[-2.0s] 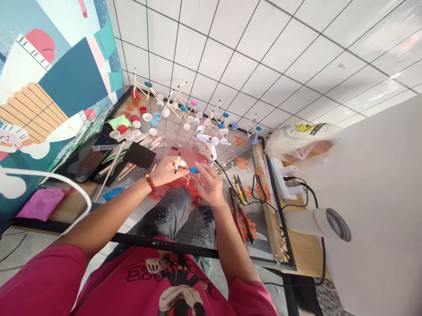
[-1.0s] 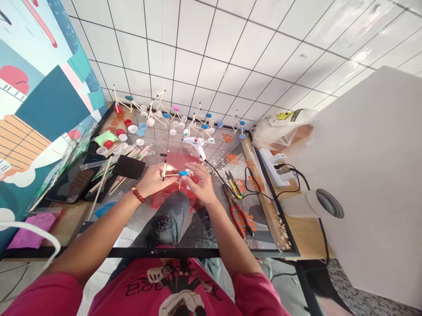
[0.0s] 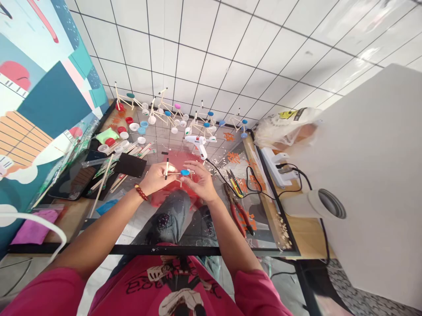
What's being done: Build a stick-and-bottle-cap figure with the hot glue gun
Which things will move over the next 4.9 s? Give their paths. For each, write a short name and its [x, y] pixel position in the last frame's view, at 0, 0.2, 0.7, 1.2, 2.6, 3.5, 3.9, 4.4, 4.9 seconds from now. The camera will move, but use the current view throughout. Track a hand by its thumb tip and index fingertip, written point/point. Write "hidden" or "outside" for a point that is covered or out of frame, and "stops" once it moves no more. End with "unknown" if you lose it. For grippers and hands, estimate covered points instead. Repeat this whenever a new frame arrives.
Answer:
left hand: [180, 175]/[178, 177] [180, 175]/[178, 176] [178, 177]/[178, 167] [180, 176]/[178, 175] stops

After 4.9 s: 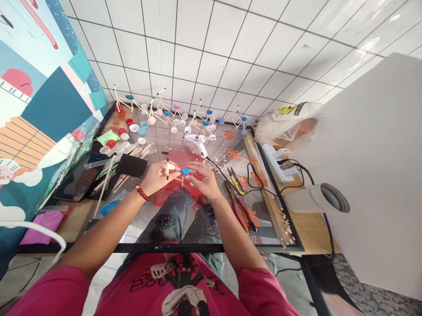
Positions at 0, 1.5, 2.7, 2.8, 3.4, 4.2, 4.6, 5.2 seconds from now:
left hand: [180, 172]/[180, 172] [165, 179]/[166, 165] [188, 191]/[184, 171] [187, 191]/[185, 170] [185, 193]/[183, 171] [185, 192]/[179, 175] [189, 190]/[185, 176] [183, 196]/[179, 177]

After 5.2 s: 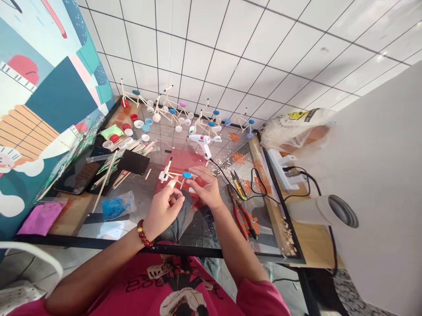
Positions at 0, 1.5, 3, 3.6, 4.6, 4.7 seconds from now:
left hand: [185, 197]/[182, 177] [186, 194]/[184, 173] [186, 187]/[186, 179] stops

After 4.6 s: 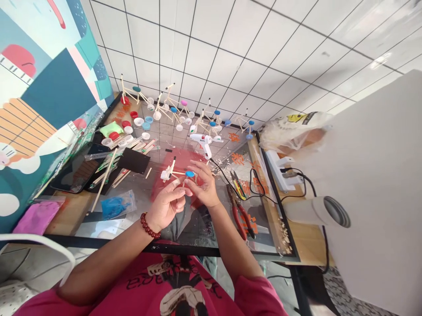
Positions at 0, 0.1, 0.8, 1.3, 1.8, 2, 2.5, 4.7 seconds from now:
right hand: [186, 180]/[187, 168] [186, 178]/[185, 169] [187, 176]/[185, 171] [185, 176]/[185, 172] [186, 179]/[188, 167] [190, 178]/[190, 171] [191, 177]/[188, 171] [190, 195]/[192, 172]

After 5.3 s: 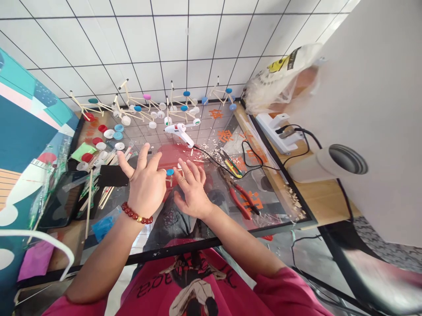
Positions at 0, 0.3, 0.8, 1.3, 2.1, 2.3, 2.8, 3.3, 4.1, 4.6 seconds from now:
stick-and-bottle-cap bicycle figure with blue seat: [167, 176] [168, 178] [167, 180] [162, 183] [161, 179] stops
left hand: [164, 173]/[168, 179] [162, 177]/[169, 172] [161, 183]/[167, 177] [170, 211]/[171, 217] [165, 190]/[170, 182] [167, 192]/[173, 183] [168, 192]/[172, 182] [169, 194]/[173, 184] [168, 194]/[173, 182] [169, 194]/[174, 181]

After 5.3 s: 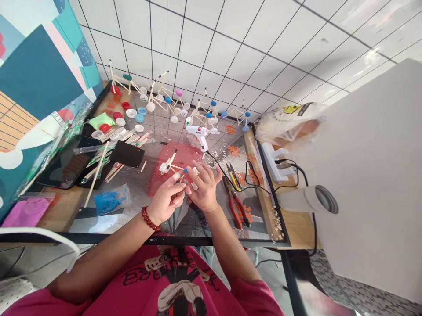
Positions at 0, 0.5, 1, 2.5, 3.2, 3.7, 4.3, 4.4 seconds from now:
left hand: [187, 184]/[188, 172] [186, 184]/[188, 172] [186, 183]/[188, 172] [164, 183]/[162, 167] [171, 173]/[173, 162] [170, 176]/[171, 158] stops
right hand: [186, 180]/[184, 169] [185, 180]/[184, 168] [187, 181]/[186, 167] [195, 175]/[194, 164] [189, 168]/[188, 162] [194, 171]/[192, 162] [191, 172]/[190, 161] [189, 174]/[192, 158]

